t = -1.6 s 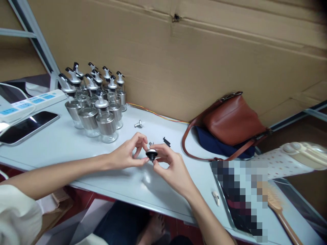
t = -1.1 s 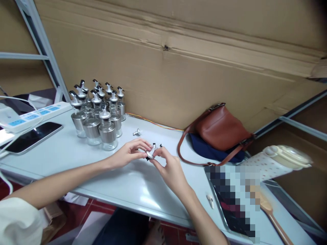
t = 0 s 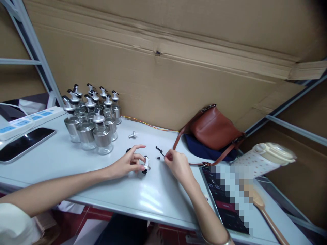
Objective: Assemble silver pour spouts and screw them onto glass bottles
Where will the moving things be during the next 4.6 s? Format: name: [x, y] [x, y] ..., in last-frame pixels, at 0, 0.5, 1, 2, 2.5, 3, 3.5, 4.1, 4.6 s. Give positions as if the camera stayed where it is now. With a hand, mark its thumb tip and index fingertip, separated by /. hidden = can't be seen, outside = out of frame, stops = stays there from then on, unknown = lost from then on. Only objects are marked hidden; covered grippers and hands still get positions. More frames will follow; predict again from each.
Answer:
black plastic spout lever: [160, 151] [149, 157] [149, 155] [150, 153] [150, 154] [150, 155] [149, 154] [147, 149] [148, 151]
left hand: [146, 168]/[145, 148] [146, 168]/[147, 150] [144, 165]/[149, 151] [143, 164]/[150, 150] [143, 166]/[150, 152] [143, 167]/[151, 152] [142, 164]/[149, 151] [142, 161]/[147, 145] [143, 163]/[148, 148]
right hand: [168, 158]/[165, 160] [153, 161]/[151, 161] [149, 161]/[149, 158] [154, 158]/[149, 159] [152, 161]/[150, 160] [154, 158]/[152, 162] [148, 166]/[148, 159] [147, 164]/[148, 156] [146, 164]/[148, 157]

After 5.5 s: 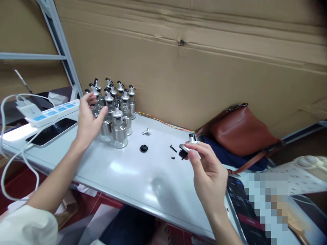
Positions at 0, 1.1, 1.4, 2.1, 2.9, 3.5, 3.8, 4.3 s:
silver pour spout with black stopper: [188, 148] [187, 152] [186, 152] [184, 152] [183, 152] [179, 157] [177, 159] [108, 130]
black plastic spout lever: [193, 135] [193, 139] [191, 138] [186, 138] [185, 139] [184, 148] [182, 150] [107, 120]
glass bottle with steel sleeve: [104, 127] [167, 170] [167, 170] [167, 170] [166, 174] [165, 174] [163, 176] [111, 149]
left hand: [108, 108]/[99, 91] [178, 168]/[171, 140] [180, 170]/[174, 140] [179, 174]/[178, 150] [183, 170]/[178, 157] [179, 168]/[171, 163] [175, 169]/[172, 164] [112, 141]/[101, 128]
right hand: [189, 150]/[185, 147] [180, 161]/[186, 149] [181, 159]/[185, 148] [173, 167]/[179, 149] [175, 167]/[179, 151] [175, 167]/[176, 159] [176, 170]/[175, 161] [178, 164]/[185, 147]

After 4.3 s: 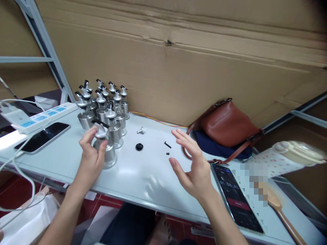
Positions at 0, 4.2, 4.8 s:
silver pour spout with black stopper: [101, 132] [113, 113] [113, 113]
black plastic spout lever: [100, 122] [113, 107] [113, 107]
glass bottle with steel sleeve: [106, 151] [117, 133] [117, 133]
silver pour spout: [141, 130] [155, 165] [156, 163]
left hand: [107, 143]/[95, 131] [159, 161]/[166, 166] [160, 163]/[159, 166]
right hand: [170, 159]/[174, 142] [187, 168]/[178, 159] [173, 161]/[168, 163]

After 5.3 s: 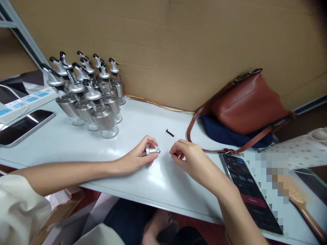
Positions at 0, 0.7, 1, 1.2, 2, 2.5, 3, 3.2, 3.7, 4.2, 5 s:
silver pour spout: [152, 150] [155, 156] [154, 157] [154, 159] [156, 157] [156, 154] [154, 157] [153, 156] [152, 155] [154, 160] [169, 132]
small black nozzle tip: [173, 154] hidden hidden hidden [162, 151] [165, 150] [163, 153] [163, 153] hidden hidden hidden
left hand: [159, 154]/[156, 149] [161, 169]/[157, 151] [161, 169]/[157, 151] [161, 174]/[158, 152] [162, 171]/[158, 149] [163, 164]/[164, 159] [162, 165]/[155, 163] [160, 166]/[154, 163] [161, 162]/[152, 160] [161, 168]/[153, 167] [150, 146]/[152, 137]
right hand: [177, 155]/[172, 158] [162, 149]/[160, 151] [163, 150]/[161, 152] [162, 151]/[161, 157] [165, 151]/[157, 147] [169, 148]/[161, 147] [167, 157]/[164, 161] [168, 158]/[164, 164] [162, 149]/[165, 161] [160, 151]/[167, 166] [176, 136]/[173, 136]

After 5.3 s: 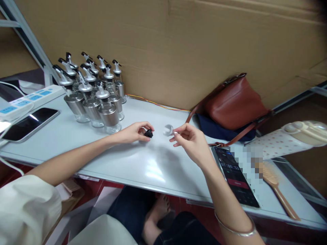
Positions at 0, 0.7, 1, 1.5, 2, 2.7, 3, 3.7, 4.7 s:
silver pour spout: [169, 130] [169, 129] [166, 133] [162, 135] [160, 136] [158, 138] [161, 143] [161, 139] [164, 152]
black ribbed stopper: [149, 134] [153, 136] [155, 136] [156, 133] [155, 133] [154, 137] [156, 143] [156, 138] [159, 151]
left hand: [152, 141]/[154, 133] [154, 142]/[155, 133] [156, 141]/[153, 132] [155, 135]/[153, 129] [155, 135]/[153, 132] [155, 141]/[153, 135] [155, 146]/[157, 144] [156, 138]/[152, 135] [158, 154]/[154, 155]
right hand: [172, 134]/[175, 134] [170, 131]/[172, 129] [166, 135]/[170, 132] [165, 138]/[163, 136] [167, 140]/[159, 140] [161, 140]/[159, 142] [160, 144]/[163, 145] [163, 140]/[165, 143] [161, 150]/[168, 158]

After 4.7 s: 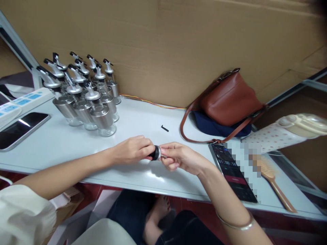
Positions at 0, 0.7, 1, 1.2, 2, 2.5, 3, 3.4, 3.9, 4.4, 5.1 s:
silver pour spout: [159, 153] [152, 144] [153, 143] [155, 145] [152, 145] [158, 146] [156, 146] [154, 144] [159, 150] [152, 145] [158, 148]
black ribbed stopper: [155, 152] [147, 143] [149, 142] [150, 144] [148, 145] [154, 145] [151, 143] [149, 143] [154, 149] [148, 143] [153, 147]
left hand: [153, 155]/[150, 156] [154, 134]/[144, 148] [152, 134]/[145, 148] [151, 141]/[150, 147] [156, 141]/[149, 151] [151, 148]/[155, 151] [150, 143]/[152, 142] [154, 135]/[148, 146] [147, 153]/[154, 156] [156, 136]/[147, 149] [150, 150]/[153, 149]
right hand: [156, 152]/[164, 159] [158, 147]/[153, 148] [160, 143]/[156, 145] [157, 143]/[157, 151] [159, 148]/[153, 149] [157, 143]/[158, 153] [154, 143]/[155, 154] [161, 147]/[156, 144] [158, 145]/[161, 158] [161, 148]/[153, 146] [157, 144]/[160, 156]

